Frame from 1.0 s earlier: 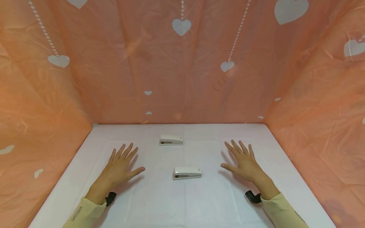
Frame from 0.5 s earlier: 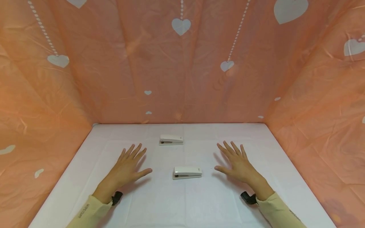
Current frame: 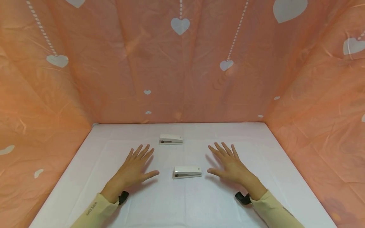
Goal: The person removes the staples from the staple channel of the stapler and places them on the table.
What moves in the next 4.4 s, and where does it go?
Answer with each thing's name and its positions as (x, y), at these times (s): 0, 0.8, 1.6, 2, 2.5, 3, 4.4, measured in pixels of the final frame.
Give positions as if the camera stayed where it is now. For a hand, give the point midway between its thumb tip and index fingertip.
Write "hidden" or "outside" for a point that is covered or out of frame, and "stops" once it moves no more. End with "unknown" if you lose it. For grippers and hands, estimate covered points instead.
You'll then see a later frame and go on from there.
left hand: (153, 161) (165, 164) (172, 168) (172, 170) (172, 175) stops
right hand: (206, 159) (194, 163) (185, 167) (181, 170) (178, 172) (178, 172) (187, 167)

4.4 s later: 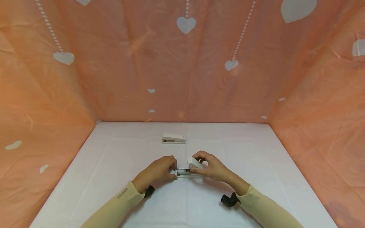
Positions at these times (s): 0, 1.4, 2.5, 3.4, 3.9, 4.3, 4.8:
white stapler: (190, 171) (195, 171) (201, 171) (199, 171) stops
right hand: (189, 166) (203, 163) (216, 169) (207, 167) (194, 171) (188, 173) (185, 174)

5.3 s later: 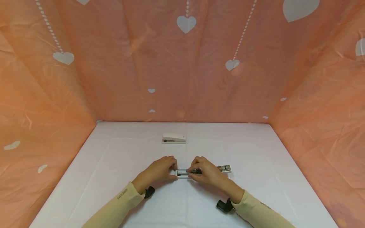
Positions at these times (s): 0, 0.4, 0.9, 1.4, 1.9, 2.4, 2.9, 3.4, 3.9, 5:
silver strip of staples: (182, 171) (182, 171) (182, 171) (182, 171) (182, 171) (181, 170) (182, 170) (185, 174) (188, 179) (190, 183)
right hand: (186, 175) (186, 174) (186, 174) (184, 173) (183, 173) (181, 170) (183, 169) (187, 172) (189, 178) (191, 183)

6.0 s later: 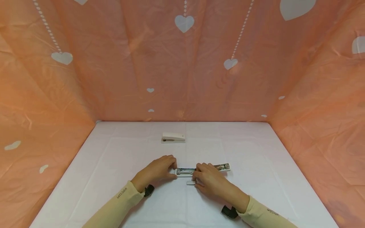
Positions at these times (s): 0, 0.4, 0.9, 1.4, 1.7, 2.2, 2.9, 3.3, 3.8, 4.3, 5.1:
left hand: (173, 175) (172, 173) (163, 159) (158, 145) (158, 141) (160, 138) (161, 139) stops
right hand: (192, 184) (192, 183) (188, 166) (182, 149) (177, 142) (173, 137) (166, 134) stops

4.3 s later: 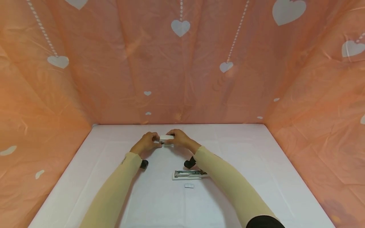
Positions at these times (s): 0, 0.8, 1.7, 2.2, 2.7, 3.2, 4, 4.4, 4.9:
white stapler: (168, 140) (168, 140) (169, 139) (169, 139) (171, 139) (173, 140) (175, 140) (176, 140) (179, 140)
right hand: (163, 140) (163, 139) (164, 137) (164, 137) (168, 135) (171, 133) (177, 133) (178, 132) (184, 133)

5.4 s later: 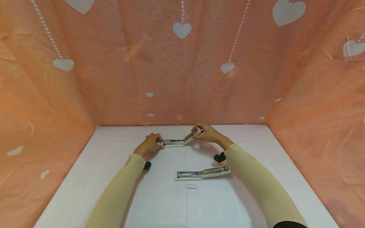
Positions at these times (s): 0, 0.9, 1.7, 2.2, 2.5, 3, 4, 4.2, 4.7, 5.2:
white stapler: (182, 141) (184, 141) (183, 141) (180, 142) (178, 143) stops
right hand: (191, 135) (194, 139) (189, 135) (180, 137) (175, 138) (171, 141) stops

